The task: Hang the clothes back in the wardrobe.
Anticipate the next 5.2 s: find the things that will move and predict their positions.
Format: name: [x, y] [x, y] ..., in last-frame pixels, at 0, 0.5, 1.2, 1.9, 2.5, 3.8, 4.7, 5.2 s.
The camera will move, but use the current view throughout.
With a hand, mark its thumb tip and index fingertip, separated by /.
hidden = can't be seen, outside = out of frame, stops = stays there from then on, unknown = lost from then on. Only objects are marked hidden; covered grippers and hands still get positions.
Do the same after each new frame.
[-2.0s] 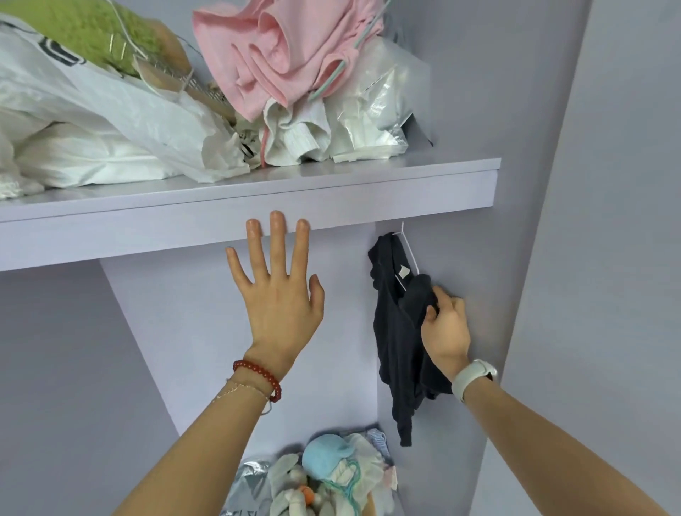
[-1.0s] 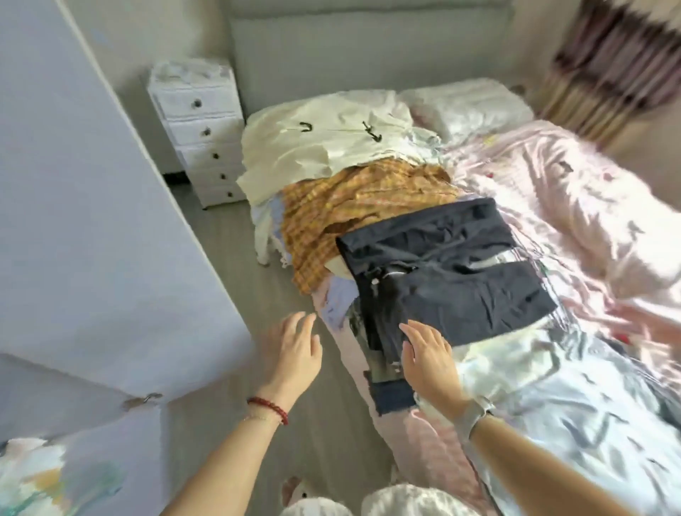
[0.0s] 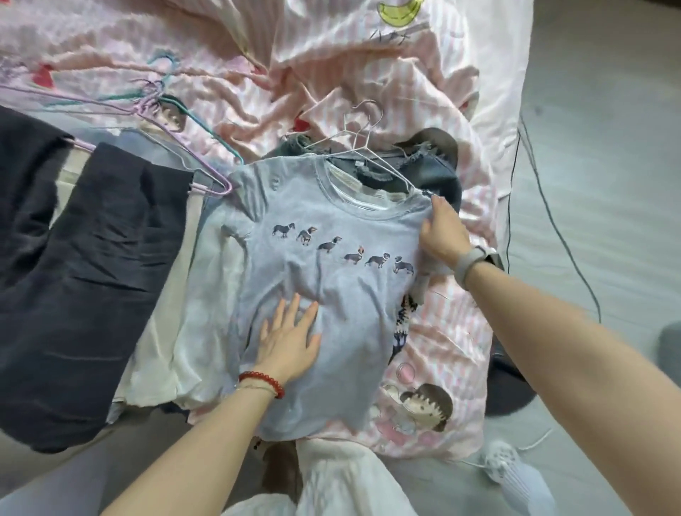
grey dog-print T-shirt on hanger: [325, 282] [324, 306] [267, 379] outside outside hidden hidden hidden
left hand: [317, 329]/[315, 298] [288, 274]/[281, 240] [130, 376]/[143, 390] outside unknown
right hand: [429, 222]/[429, 205] [418, 234]/[420, 251] [283, 303]/[279, 290] outside unknown

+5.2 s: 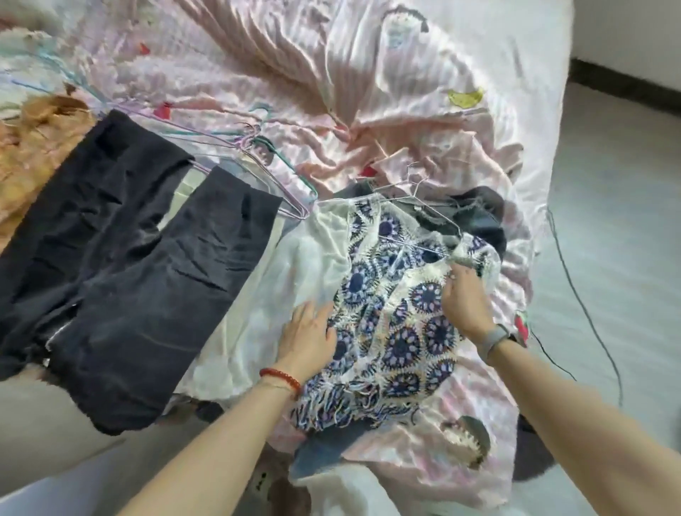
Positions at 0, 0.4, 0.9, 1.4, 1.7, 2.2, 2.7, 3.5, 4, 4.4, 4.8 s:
blue and white crochet cardigan on hanger: [388, 314] [400, 306] [401, 306] [309, 346] [161, 461] outside hidden hidden hidden hidden hidden
left hand: [331, 323]/[331, 293] [359, 312]/[354, 286] [379, 211]/[372, 200] [163, 322]/[173, 323] outside unknown
right hand: [449, 280]/[447, 263] [459, 237]/[462, 242] [493, 253]/[489, 266] [332, 272]/[325, 261] [109, 405]/[126, 390] outside unknown

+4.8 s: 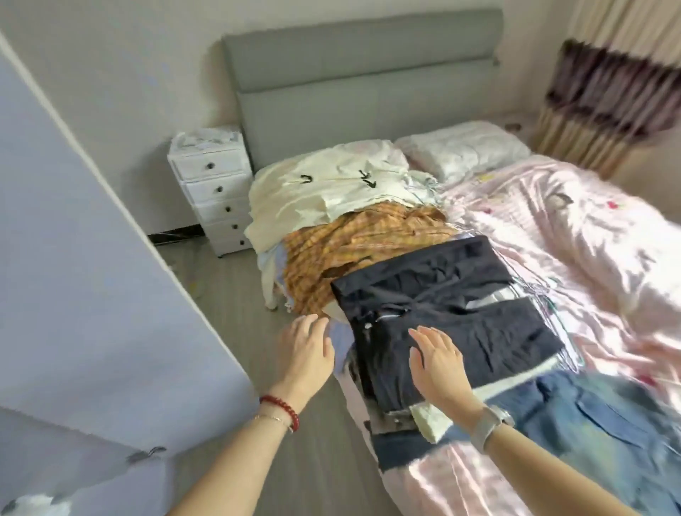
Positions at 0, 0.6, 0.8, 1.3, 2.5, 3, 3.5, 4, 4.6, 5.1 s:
frayed denim jacket on hanger: [596, 431] [596, 431] [596, 431] [623, 501] [620, 445] [440, 346] [199, 402] outside outside outside
left hand: [323, 343]/[323, 324] [620, 442]/[620, 424] [617, 460]/[619, 437] [631, 419]/[628, 406] [621, 343]/[638, 345] [378, 287]/[390, 284] outside outside unknown
right hand: [414, 345]/[410, 324] outside outside outside outside [520, 238]/[524, 223] [207, 314]/[189, 295] outside outside outside

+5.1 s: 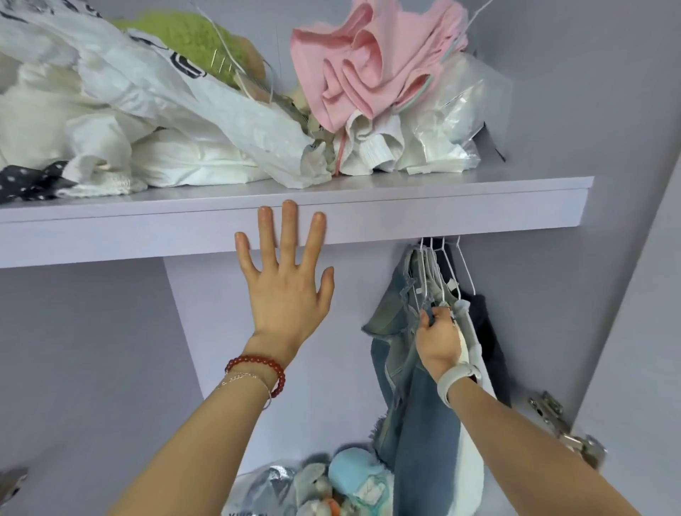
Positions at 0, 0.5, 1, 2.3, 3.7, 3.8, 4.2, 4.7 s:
frayed denim jacket on hanger: [415, 394] [439, 446] stops
left hand: [325, 262]/[313, 209] [387, 368]/[389, 320] outside unknown
right hand: [427, 314]/[429, 315] [478, 391]/[479, 355] unknown

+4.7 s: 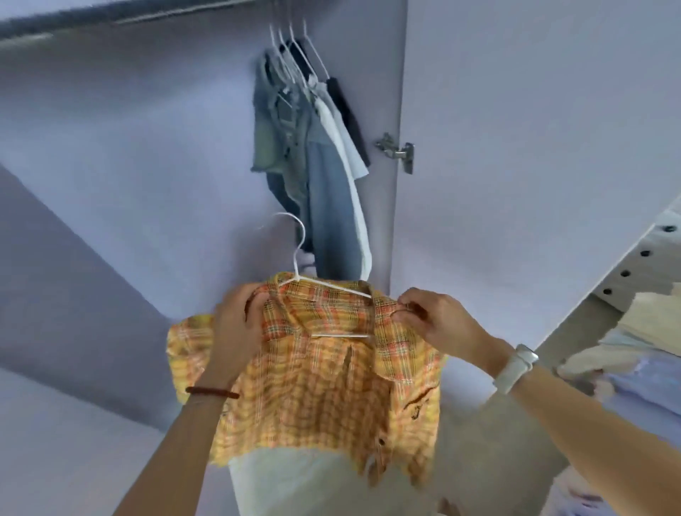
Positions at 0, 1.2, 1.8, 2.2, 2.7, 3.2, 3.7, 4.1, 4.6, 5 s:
orange plaid shirt on hanger: [325, 378] [279, 181] [288, 194] stops
light blue collared shirt on hanger: [644, 399] [644, 399] [644, 399] [644, 399] [644, 399] outside outside outside outside outside
left hand: [263, 289]/[267, 290] [173, 49]/outside [266, 183]/[258, 158] [434, 305]/[441, 284] outside outside outside outside outside outside
right hand: [392, 313]/[397, 306] [278, 91]/[282, 94] [342, 178]/[340, 156] [517, 334]/[523, 309] outside outside outside outside outside outside

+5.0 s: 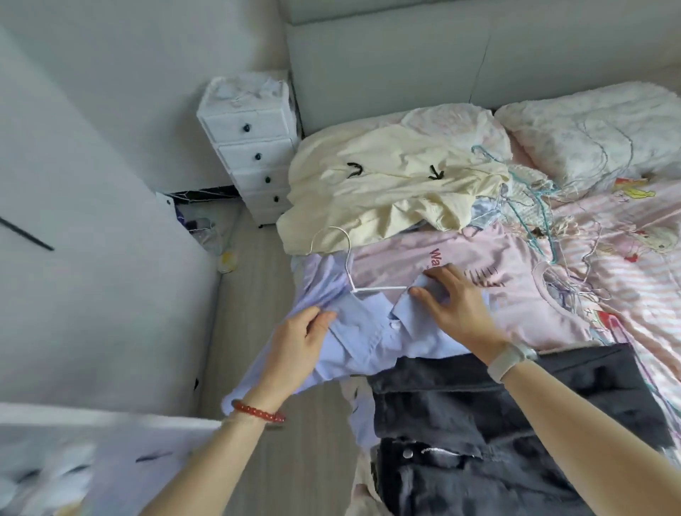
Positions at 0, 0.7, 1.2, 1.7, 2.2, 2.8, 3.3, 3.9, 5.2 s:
light blue collared shirt on hanger: [362, 330] outside outside outside outside hidden outside outside hidden
left hand: [328, 312]/[319, 336] outside unknown
right hand: [413, 287]/[422, 276] outside outside unknown

